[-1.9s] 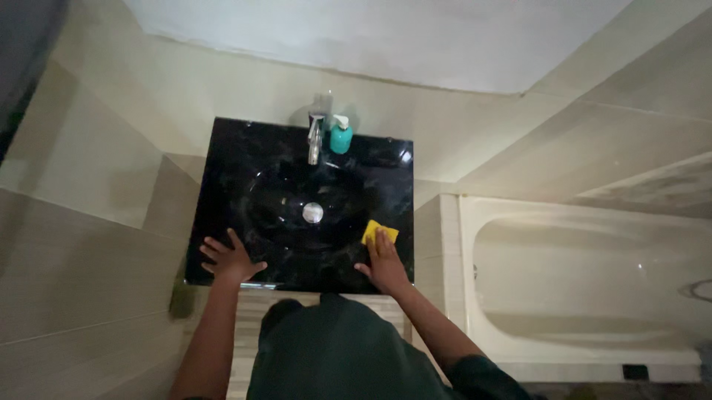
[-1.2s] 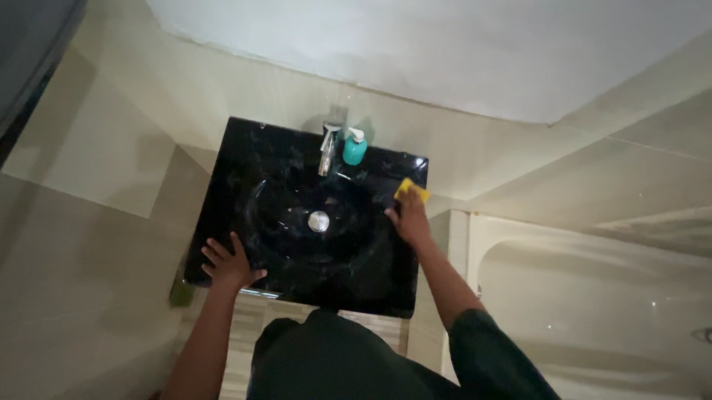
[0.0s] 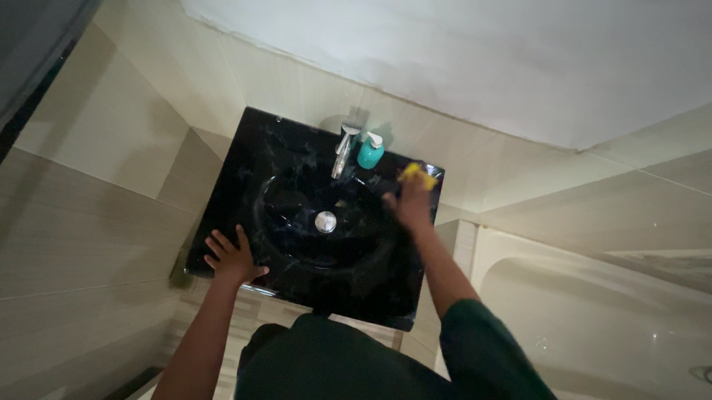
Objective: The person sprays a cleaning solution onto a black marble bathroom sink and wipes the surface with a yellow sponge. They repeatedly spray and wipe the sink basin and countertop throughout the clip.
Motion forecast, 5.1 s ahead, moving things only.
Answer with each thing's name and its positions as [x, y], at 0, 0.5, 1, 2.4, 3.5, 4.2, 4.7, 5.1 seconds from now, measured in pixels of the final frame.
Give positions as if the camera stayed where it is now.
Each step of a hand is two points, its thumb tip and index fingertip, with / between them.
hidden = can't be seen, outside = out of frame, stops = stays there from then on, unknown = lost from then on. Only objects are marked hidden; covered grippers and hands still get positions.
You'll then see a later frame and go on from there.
yellow sponge: [417, 177] [404, 177] [419, 182] [398, 174] [354, 259] [274, 225] [346, 166] [309, 164]
left hand: [268, 270]/[237, 226] [270, 269]/[237, 226] [271, 268]/[238, 224] [271, 268]/[238, 224] [271, 271]/[236, 228] [261, 269]/[239, 226] [239, 280]/[236, 229] [243, 271]/[238, 227]
right hand: [386, 195]/[409, 173] [393, 202]/[395, 178] [402, 200]/[411, 178] [382, 191]/[388, 168] [348, 283]/[350, 277] [269, 247]/[268, 222] [323, 167]/[333, 156] [292, 176]/[308, 158]

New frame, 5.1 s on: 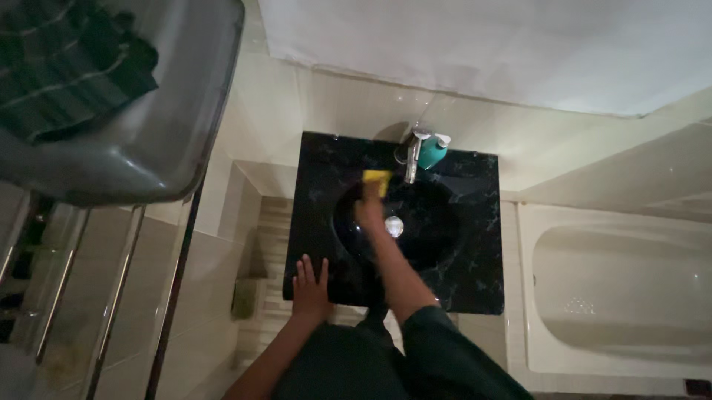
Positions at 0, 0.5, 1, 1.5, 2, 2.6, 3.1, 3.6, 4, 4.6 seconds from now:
yellow sponge: [376, 182] [384, 177] [339, 224] [355, 286] [399, 299] [481, 296] [458, 308] [442, 302] [388, 295] [365, 295]
left hand: [340, 302]/[325, 259] [338, 303]/[325, 259] [335, 304]/[329, 264] [323, 303]/[333, 266] [335, 298]/[334, 268] [410, 322]/[398, 297] [475, 326]/[466, 302] [470, 328]/[454, 300] [424, 305]/[401, 286] [404, 298]/[374, 282]
right hand: [361, 197]/[373, 176] [371, 192]/[379, 172] [338, 241]/[336, 228] [358, 302]/[359, 282] [400, 320]/[392, 300] [482, 310]/[473, 293] [480, 322]/[470, 314] [500, 319]/[493, 294] stops

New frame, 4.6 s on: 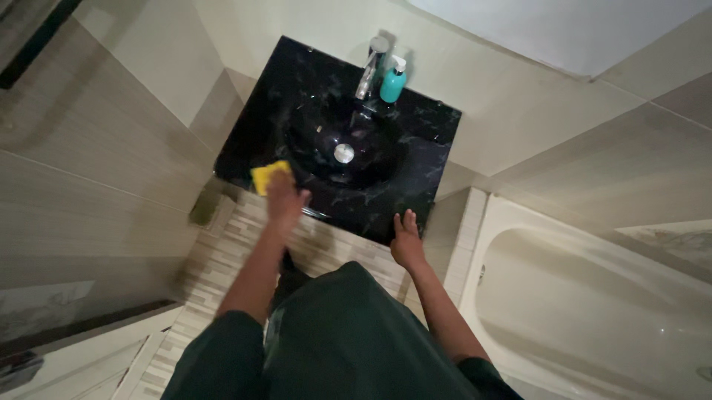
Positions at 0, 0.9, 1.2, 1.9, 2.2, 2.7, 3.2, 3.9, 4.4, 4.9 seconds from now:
yellow sponge: [271, 177] [246, 171] [287, 176] [279, 172] [240, 165] [264, 172] [266, 128] [276, 49] [289, 60] [321, 66]
left hand: [309, 191]/[284, 169] [276, 175]/[258, 160] [310, 192]/[300, 170] [284, 184]/[278, 167] [257, 171]/[250, 154] [277, 182]/[277, 176] [274, 139]/[275, 132] [292, 67]/[284, 50] [304, 74]/[301, 57] [333, 85]/[330, 64]
right hand: [397, 240]/[398, 213] [402, 241]/[399, 213] [401, 240]/[399, 211] [399, 241]/[400, 211] [399, 241]/[399, 211] [401, 238]/[400, 209] [400, 230]/[404, 204] [399, 228]/[410, 198] stops

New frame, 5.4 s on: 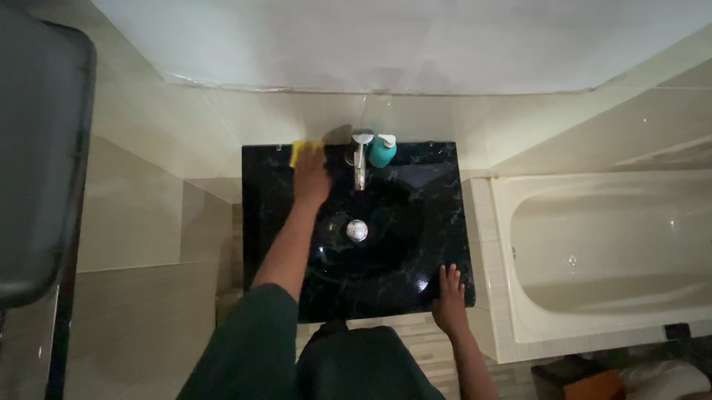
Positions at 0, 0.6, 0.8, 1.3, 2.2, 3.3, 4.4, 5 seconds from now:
yellow sponge: [307, 153] [329, 177] [315, 169] [265, 164] [339, 162] [329, 162] [275, 181] [310, 243]
left hand: [326, 168]/[319, 148] [343, 198]/[340, 174] [335, 186]/[327, 163] [291, 175]/[274, 154] [358, 182]/[348, 157] [355, 184]/[340, 157] [315, 203]/[284, 174] [350, 253]/[317, 233]

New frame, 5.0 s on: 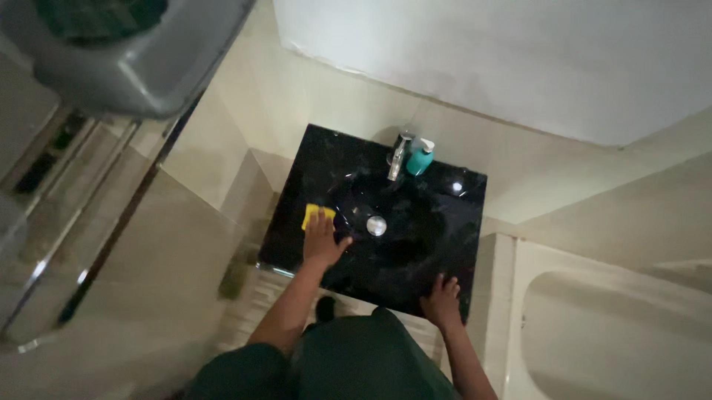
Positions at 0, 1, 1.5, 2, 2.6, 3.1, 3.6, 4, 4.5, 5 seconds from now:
yellow sponge: [318, 218] [283, 264] [267, 275] [317, 292] [309, 285] [405, 288] [440, 265] [397, 273] [390, 276] [424, 287]
left hand: [351, 237]/[327, 212] [321, 257]/[288, 250] [303, 259]/[264, 263] [344, 278]/[309, 284] [320, 273]/[304, 277] [417, 307]/[414, 288] [355, 293]/[354, 279] [351, 291]/[339, 265] stops
right hand: [420, 296]/[443, 271] [436, 321]/[442, 290] [437, 323]/[442, 291] [436, 324]/[442, 292] [445, 316]/[445, 293] [435, 308]/[430, 290] [426, 285]/[424, 262] [399, 293]/[393, 268] [384, 304]/[384, 279] [407, 302]/[417, 281]

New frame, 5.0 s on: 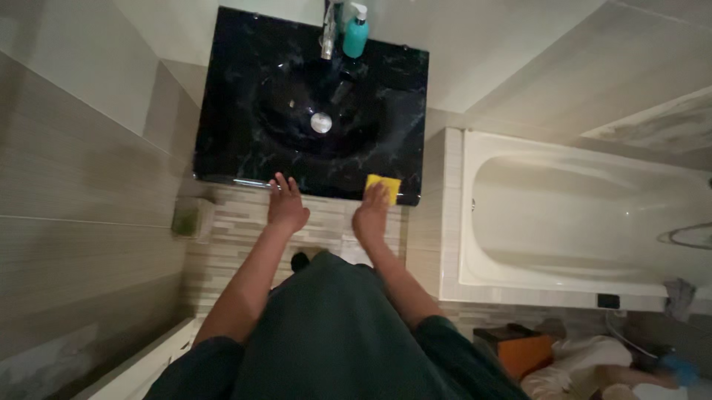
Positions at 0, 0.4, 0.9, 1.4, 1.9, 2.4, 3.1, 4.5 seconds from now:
yellow sponge: [383, 189] [396, 193] [419, 196] [394, 205] [387, 204] [414, 179] [424, 155] [375, 175]
left hand: [306, 208]/[290, 178] [307, 207]/[290, 175] [305, 206]/[290, 173] [304, 210]/[289, 177] [302, 208]/[290, 175] [305, 209]/[292, 176] [306, 208]/[292, 174] [344, 198]/[318, 168]
right hand: [367, 206]/[375, 184] [371, 207]/[390, 188] [412, 191]/[424, 192] [410, 195]/[399, 182] [410, 197]/[396, 185] [381, 179]/[405, 175] [386, 159]/[417, 146] [351, 208]/[368, 173]

